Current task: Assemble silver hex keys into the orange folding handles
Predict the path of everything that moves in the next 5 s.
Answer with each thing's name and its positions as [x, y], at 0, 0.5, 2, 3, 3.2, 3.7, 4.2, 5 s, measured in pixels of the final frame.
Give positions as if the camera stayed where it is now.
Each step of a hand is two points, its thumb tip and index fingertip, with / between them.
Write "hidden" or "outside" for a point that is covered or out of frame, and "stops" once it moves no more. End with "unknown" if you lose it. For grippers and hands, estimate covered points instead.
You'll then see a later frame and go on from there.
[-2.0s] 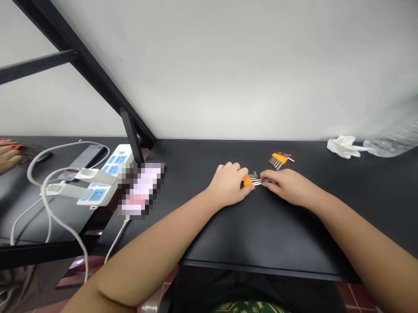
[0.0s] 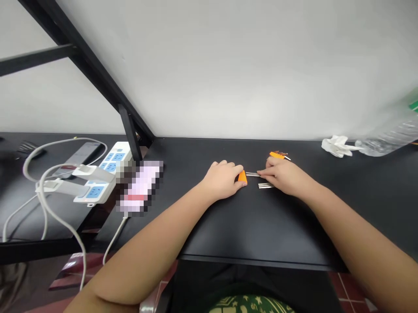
orange hex key holder: [242, 177] [240, 176] [243, 167] [249, 171] [248, 170] [247, 169] [246, 168] [247, 174]
large silver hex key: [265, 188] [265, 188] [264, 177] [258, 177] [256, 177] [254, 176] [253, 177] [254, 181]
long silver hex key: [265, 184] [265, 184] [265, 184] [265, 184] [265, 184] [265, 184] [264, 175] [259, 177]
left hand: [246, 183]/[239, 177] [243, 181]/[237, 174] [251, 171]/[245, 169] [259, 176]/[247, 173] [258, 177]/[248, 173] [256, 175]/[252, 171] [255, 173]/[250, 171] [259, 173]/[248, 176]
right hand: [262, 174]/[258, 176] [272, 178]/[266, 181] [277, 180]/[277, 184] [262, 179]/[263, 183] [264, 182]/[262, 184] [274, 179]/[276, 183] [275, 176]/[274, 179] [272, 178]/[266, 181]

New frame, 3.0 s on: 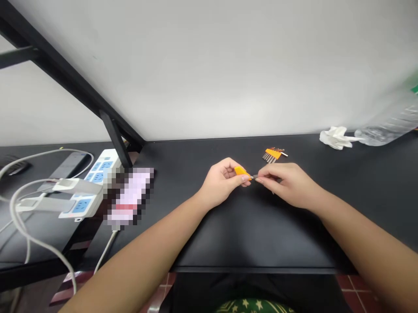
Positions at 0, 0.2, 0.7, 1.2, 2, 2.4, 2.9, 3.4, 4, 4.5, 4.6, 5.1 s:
orange hex key holder: [242, 173] [241, 173] [242, 171] [240, 170] [242, 176] [241, 176] [239, 169] [241, 169] [239, 165] [239, 168] [240, 168] [241, 172]
long silver hex key: [262, 184] [262, 184] [262, 184] [260, 176] [254, 179] [252, 178] [251, 171] [250, 174] hidden hidden hidden hidden
left hand: [253, 178]/[241, 175] [253, 179]/[242, 175] [250, 177]/[246, 172] [250, 175]/[245, 173] [253, 175]/[243, 178] [253, 176]/[243, 178] [249, 175]/[243, 172] [250, 173]/[247, 171] [247, 171]/[242, 167] [248, 171]/[241, 170] [249, 173]/[241, 172] [249, 177]/[241, 176]
right hand: [257, 180]/[259, 184] [260, 183]/[258, 185] [272, 178]/[273, 182] [271, 175]/[271, 179] [268, 179]/[263, 182] [263, 180]/[257, 182] [258, 172]/[257, 173] [252, 177]/[254, 179] [271, 175]/[269, 178] [273, 179]/[272, 180] [270, 175]/[268, 177] [271, 173]/[266, 177]

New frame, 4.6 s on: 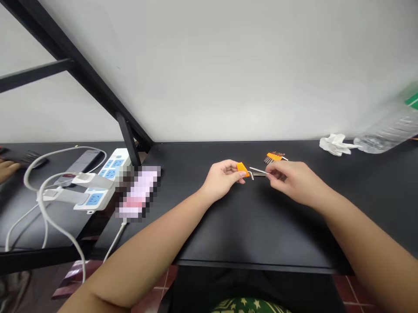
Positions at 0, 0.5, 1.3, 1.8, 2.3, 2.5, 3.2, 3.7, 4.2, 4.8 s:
orange hex key holder: [242, 170] [242, 173] [243, 174] [249, 182] [246, 175] [242, 171] [242, 169] [242, 171] [242, 172] [251, 178]
long silver hex key: [259, 170] [257, 172] [257, 173] [254, 180] [254, 177] hidden hidden hidden hidden hidden
left hand: [250, 174]/[243, 173] [250, 178]/[243, 177] [250, 179]/[245, 177] [252, 182]/[253, 184] [250, 179]/[249, 179] [247, 175]/[244, 173] [249, 173]/[244, 170] [250, 177]/[243, 174] [248, 177]/[245, 175] [252, 183]/[252, 183]
right hand: [270, 177]/[268, 179] [271, 175]/[266, 178] [271, 174]/[267, 178] [259, 179]/[257, 184] [260, 181]/[262, 186] [273, 177]/[271, 180] [274, 181]/[276, 185] [267, 179]/[266, 181] [268, 179]/[266, 183] [254, 186]/[259, 185]

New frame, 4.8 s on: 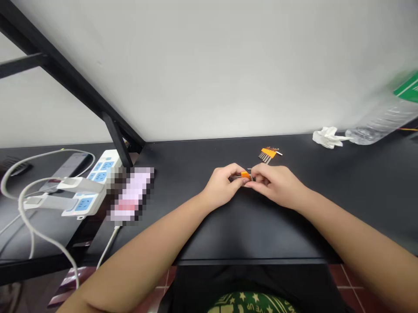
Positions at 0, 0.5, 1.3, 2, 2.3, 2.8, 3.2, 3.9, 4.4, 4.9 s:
orange hex key holder: [246, 175] [235, 175] [235, 172] [240, 170] [240, 172] [242, 173] [242, 174] [245, 176] [239, 168] [233, 165]
medium silver hex key: hidden hidden [257, 181] [262, 173] [259, 171] [251, 173] [251, 173] [251, 175] hidden hidden
left hand: [247, 180]/[246, 179] [245, 177]/[236, 176] [245, 175]/[233, 174] [247, 176]/[241, 172] [246, 174]/[244, 171] [248, 174]/[247, 175] [245, 176]/[248, 178] [244, 178]/[248, 178] [241, 172]/[240, 170] [242, 170]/[234, 166]
right hand: [249, 182]/[254, 181] [267, 182]/[268, 184] [267, 183]/[268, 188] [265, 172]/[265, 178] [264, 173]/[259, 175] [260, 174]/[251, 178] [259, 174]/[252, 179] [244, 179]/[246, 173] [262, 171]/[257, 168] [268, 177]/[269, 181]

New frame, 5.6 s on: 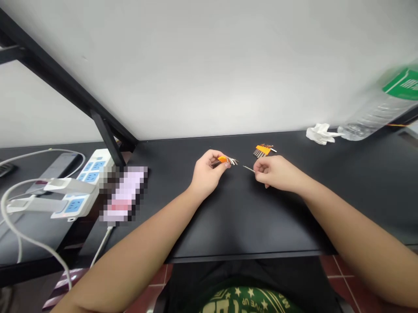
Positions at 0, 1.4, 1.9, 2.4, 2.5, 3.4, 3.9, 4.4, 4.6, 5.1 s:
orange hex key holder: [223, 159] [233, 168] [239, 173] [229, 164] [225, 162] [223, 168] [222, 167] [231, 168] stops
thin silver hex key: [250, 169] [246, 166] [246, 169] [237, 164] [235, 163] hidden hidden hidden hidden hidden
small silver hex key: hidden [251, 176] [251, 176] [251, 176] [251, 176] [252, 182] [242, 183] [241, 173] [241, 172] [246, 167]
left hand: [232, 162]/[225, 160] [237, 172]/[237, 170] [244, 179]/[239, 177] [234, 168]/[230, 166] [232, 167]/[228, 163] [234, 168]/[226, 167] [233, 168]/[224, 166] [234, 173]/[238, 167] [234, 173]/[238, 167] [236, 171]/[238, 170]
right hand: [260, 177]/[259, 177] [256, 166]/[252, 168] [254, 166]/[252, 165] [236, 178]/[230, 155] [252, 166]/[246, 159] [261, 184]/[261, 188] [252, 187]/[252, 190] [246, 176]/[245, 182] [248, 176]/[248, 182] [254, 171]/[252, 176]

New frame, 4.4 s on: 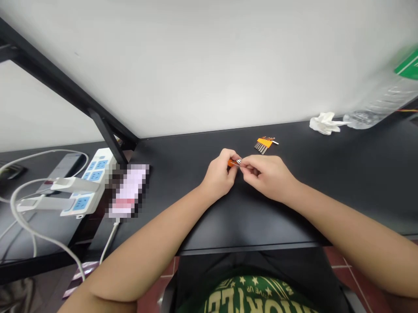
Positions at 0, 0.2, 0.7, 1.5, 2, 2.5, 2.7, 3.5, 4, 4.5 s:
orange hex key holder: [231, 163] [232, 163] [230, 164] [232, 168] [230, 166] [228, 165] [227, 164] [221, 156] [228, 163] [229, 163]
thick silver hex key: hidden hidden hidden hidden hidden [243, 161] [244, 163] [244, 169] [239, 174] [241, 174]
left hand: [234, 167]/[238, 161] [234, 167]/[238, 160] [236, 165]/[238, 164] [234, 167]/[238, 167] [238, 170]/[239, 173] [242, 166]/[235, 166] [242, 165]/[234, 164] [234, 160]/[226, 152] [239, 168]/[235, 156] [238, 167]/[233, 158]
right hand: [246, 169]/[246, 175] [248, 170]/[248, 175] [254, 164]/[253, 170] [252, 166]/[249, 173] [239, 171]/[244, 168] [249, 163]/[249, 163] [247, 169]/[242, 164] [255, 161]/[251, 162] [241, 171]/[241, 165] [246, 170]/[241, 164]

